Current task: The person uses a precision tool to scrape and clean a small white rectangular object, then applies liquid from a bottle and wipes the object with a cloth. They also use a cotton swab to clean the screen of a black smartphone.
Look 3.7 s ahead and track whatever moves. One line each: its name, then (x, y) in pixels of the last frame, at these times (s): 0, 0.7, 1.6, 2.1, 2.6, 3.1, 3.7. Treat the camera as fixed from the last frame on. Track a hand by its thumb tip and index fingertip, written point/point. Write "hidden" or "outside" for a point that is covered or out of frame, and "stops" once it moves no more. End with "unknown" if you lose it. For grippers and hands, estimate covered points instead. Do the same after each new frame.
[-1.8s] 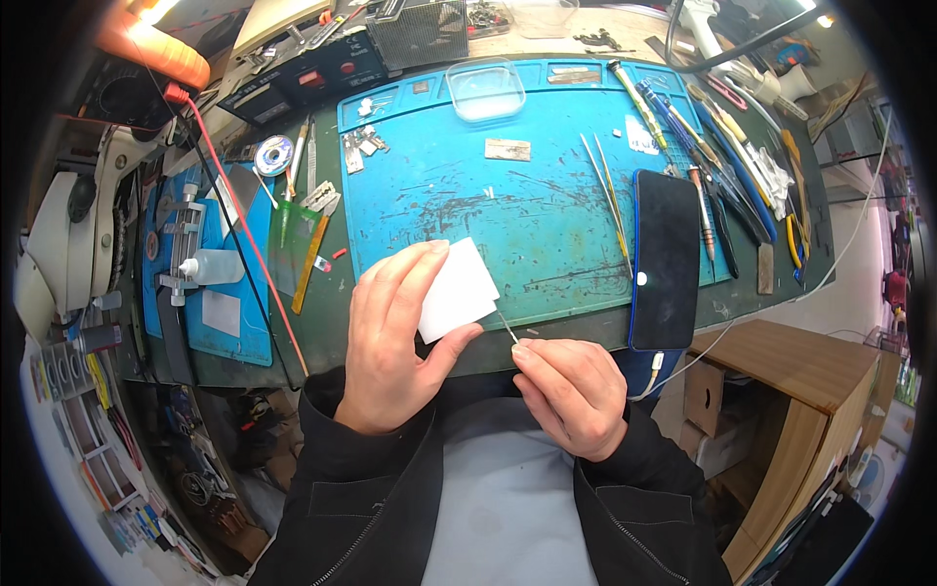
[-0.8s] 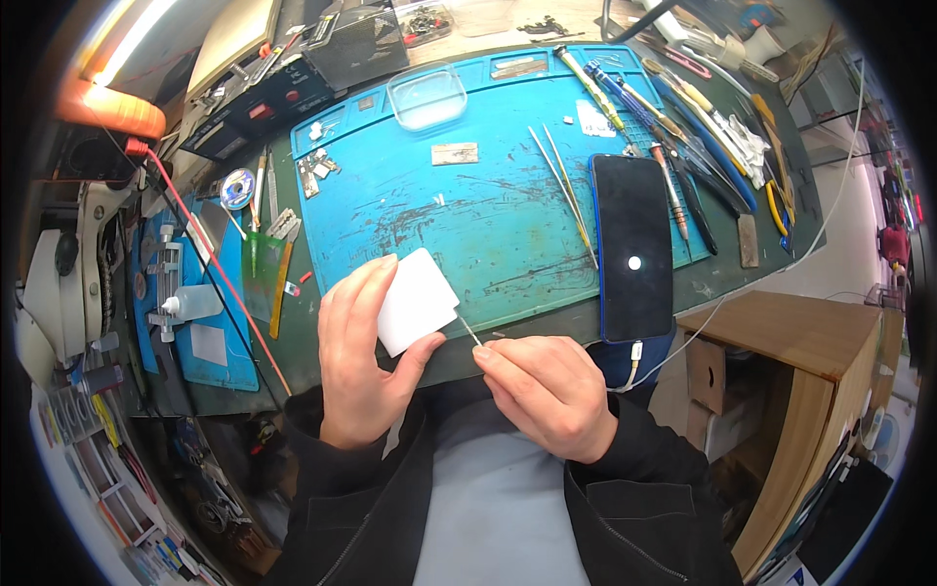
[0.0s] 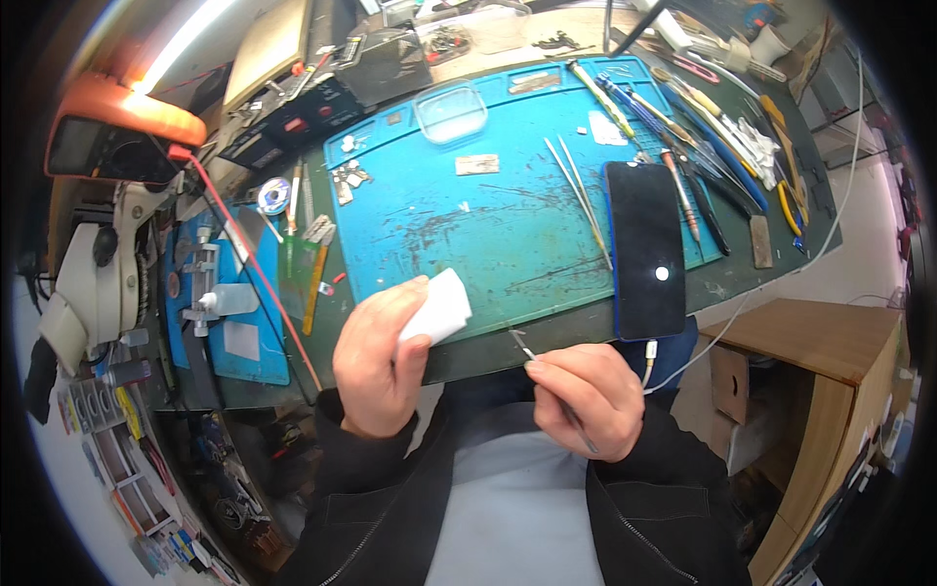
metal scalpel: (555, 391) (511, 357) (497, 350) (495, 351) (495, 348) stops
left hand: (444, 332)/(417, 281) (447, 317)/(417, 284) (448, 323)/(418, 284) (447, 324)/(418, 284) (441, 313)/(416, 277) unknown
right hand: (545, 376)/(533, 360) (493, 365)/(489, 337) (488, 365)/(481, 338) (489, 362)/(481, 336) (492, 353)/(482, 328) stops

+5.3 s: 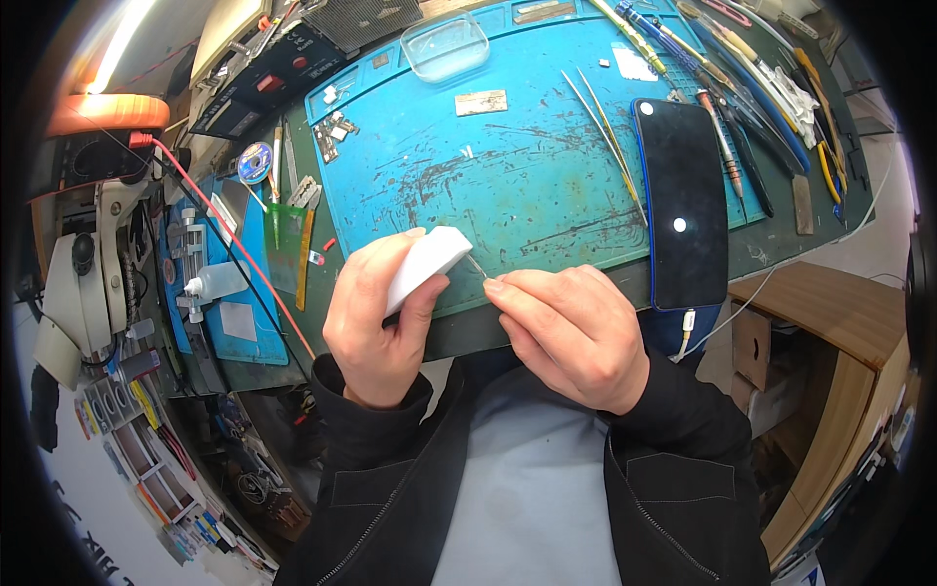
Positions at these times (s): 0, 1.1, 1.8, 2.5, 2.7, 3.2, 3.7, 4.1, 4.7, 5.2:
white foam sponge block: hidden (417, 294) (432, 319) (431, 318) (405, 288) (377, 204) (624, 238) (707, 133) hidden hidden
metal scalpel: (512, 309) (565, 310) (539, 286) (559, 271) (578, 255) (554, 255) (727, 248) (809, 227) (831, 334) (824, 338)
small white foam strip: hidden hidden (474, 291) (501, 267) (521, 249) (497, 254) hidden hidden hidden (525, 243)
right hand: (517, 316)/(498, 286) (509, 313)/(512, 260) (497, 304)/(489, 264) (517, 284)/(507, 241) (535, 266)/(526, 219) (528, 272)/(530, 233) (690, 269)/(672, 177) (788, 228)/(787, 168) (829, 338)/(821, 310) (818, 338)/(812, 307)

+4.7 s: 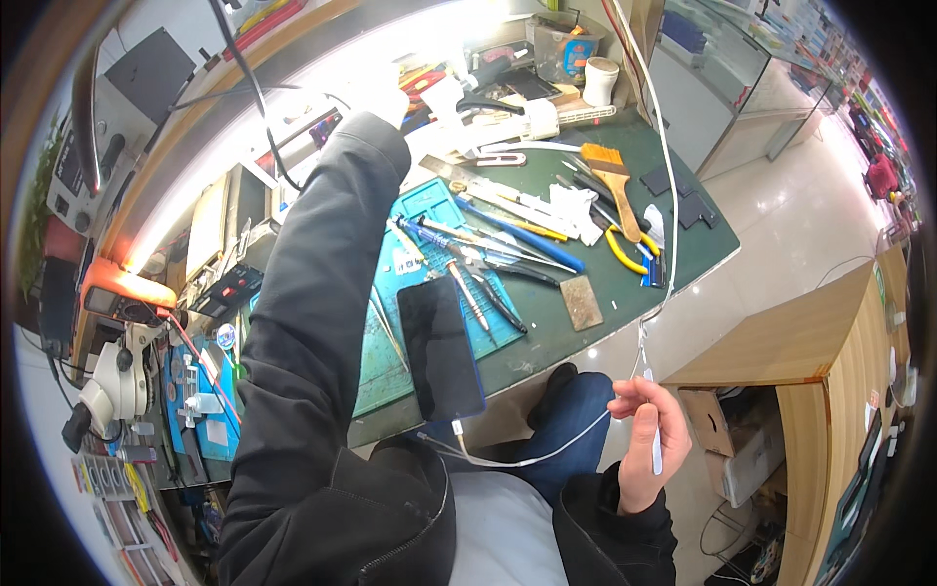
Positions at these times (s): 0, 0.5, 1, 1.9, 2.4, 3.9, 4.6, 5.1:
metal scalpel: (650, 398) (631, 407) (449, 461) (387, 428) (386, 423) (370, 416) stops
left hand: (387, 75)/(388, 77) (421, 170)/(435, 161) (345, 397)/(336, 365) (365, 408)/(324, 370) (340, 401)/(321, 365) (351, 430)/(333, 397) (352, 429)/(336, 396) (344, 426)/(327, 394)
right hand: (642, 403)/(631, 381) (617, 410)/(608, 385) (440, 461)/(425, 440) (383, 437)/(369, 407) (385, 433)/(370, 406) (364, 425)/(351, 401) stops

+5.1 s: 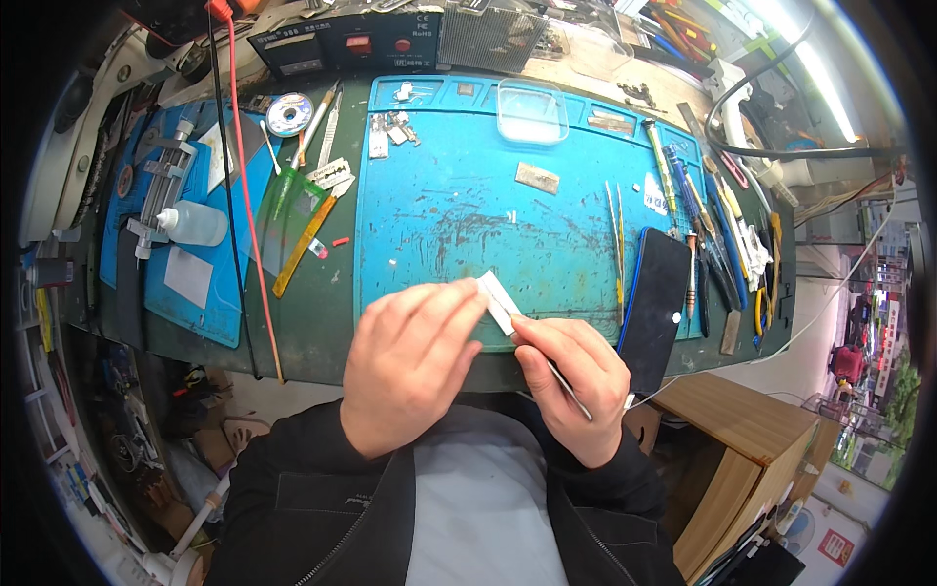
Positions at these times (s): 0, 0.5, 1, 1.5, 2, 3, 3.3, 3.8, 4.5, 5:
metal scalpel: (542, 356) (544, 352) (546, 355) (546, 358) (548, 361) (556, 376) (560, 382) (566, 391) (583, 388) (538, 363)
left hand: (465, 342)/(480, 295) (481, 303)/(497, 280) (477, 299)/(497, 277) (476, 299)/(496, 277) (473, 298)/(495, 276) (473, 295)/(496, 273) (472, 292)/(495, 273) (469, 291)/(491, 272) (478, 305)/(496, 290) (478, 306)/(491, 289)
right hand: (517, 350)/(520, 319) (518, 344)/(520, 316) (519, 348)/(521, 319) (521, 352)/(523, 324) (525, 356)/(527, 328) (535, 371)/(538, 345) (540, 377)/(544, 350) (547, 390)/(552, 366) (558, 390)/(578, 353) (519, 360)/(530, 326)

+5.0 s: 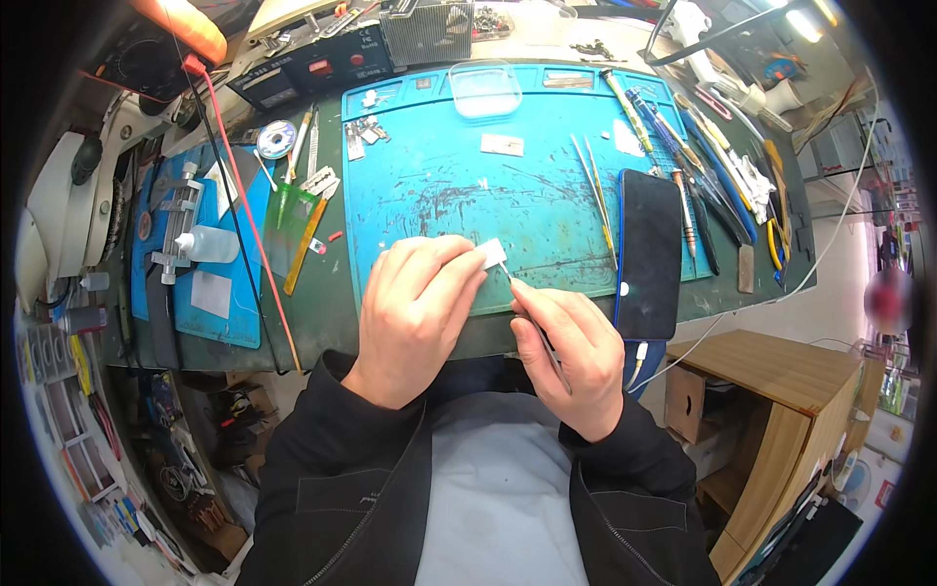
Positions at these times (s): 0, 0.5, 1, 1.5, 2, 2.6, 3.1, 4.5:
left hand: (472, 277)/(478, 257) (474, 278)/(479, 255) (473, 272)/(478, 257) (477, 270)/(476, 256) (469, 269)/(473, 252) (471, 272)/(464, 235) (469, 270)/(466, 235) (463, 280)/(461, 263)
right hand: (518, 323)/(520, 285) (520, 320)/(519, 283) (523, 318)/(518, 284) (526, 326)/(524, 294) (537, 342)/(534, 307) (515, 321)/(512, 285) (518, 321)/(512, 287) (508, 325)/(504, 291)

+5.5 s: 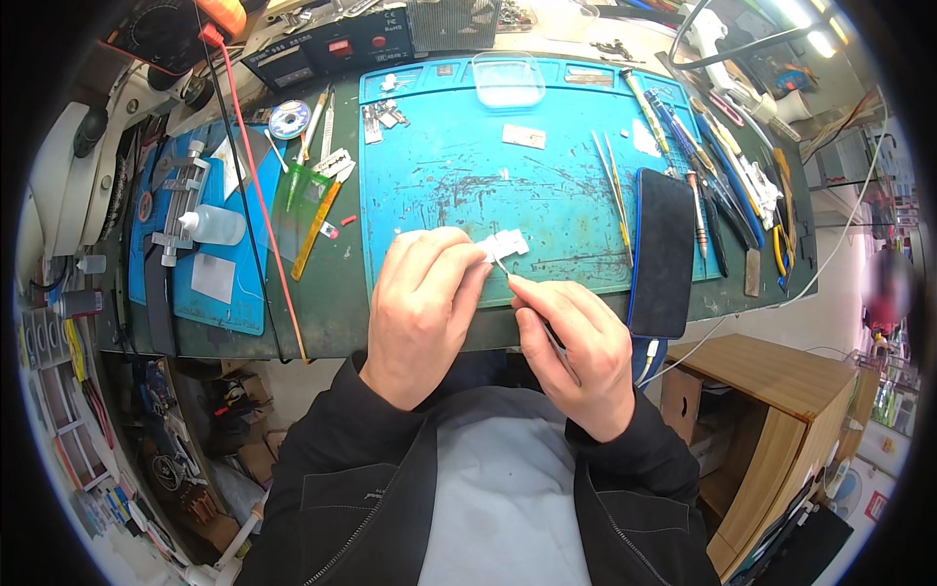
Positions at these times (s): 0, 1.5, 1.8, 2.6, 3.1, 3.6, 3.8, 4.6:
left hand: (478, 268)/(476, 255) (471, 268)/(471, 257) (469, 266)/(470, 244) (469, 265)/(458, 217) (466, 274)/(452, 227) (464, 272)/(457, 229) stops
right hand: (526, 318)/(522, 283) (514, 318)/(511, 281) (515, 317)/(511, 283) (529, 339)/(523, 305) (509, 324)/(506, 290) (508, 322)/(505, 285) (509, 321)/(504, 284) (513, 325)/(509, 295)

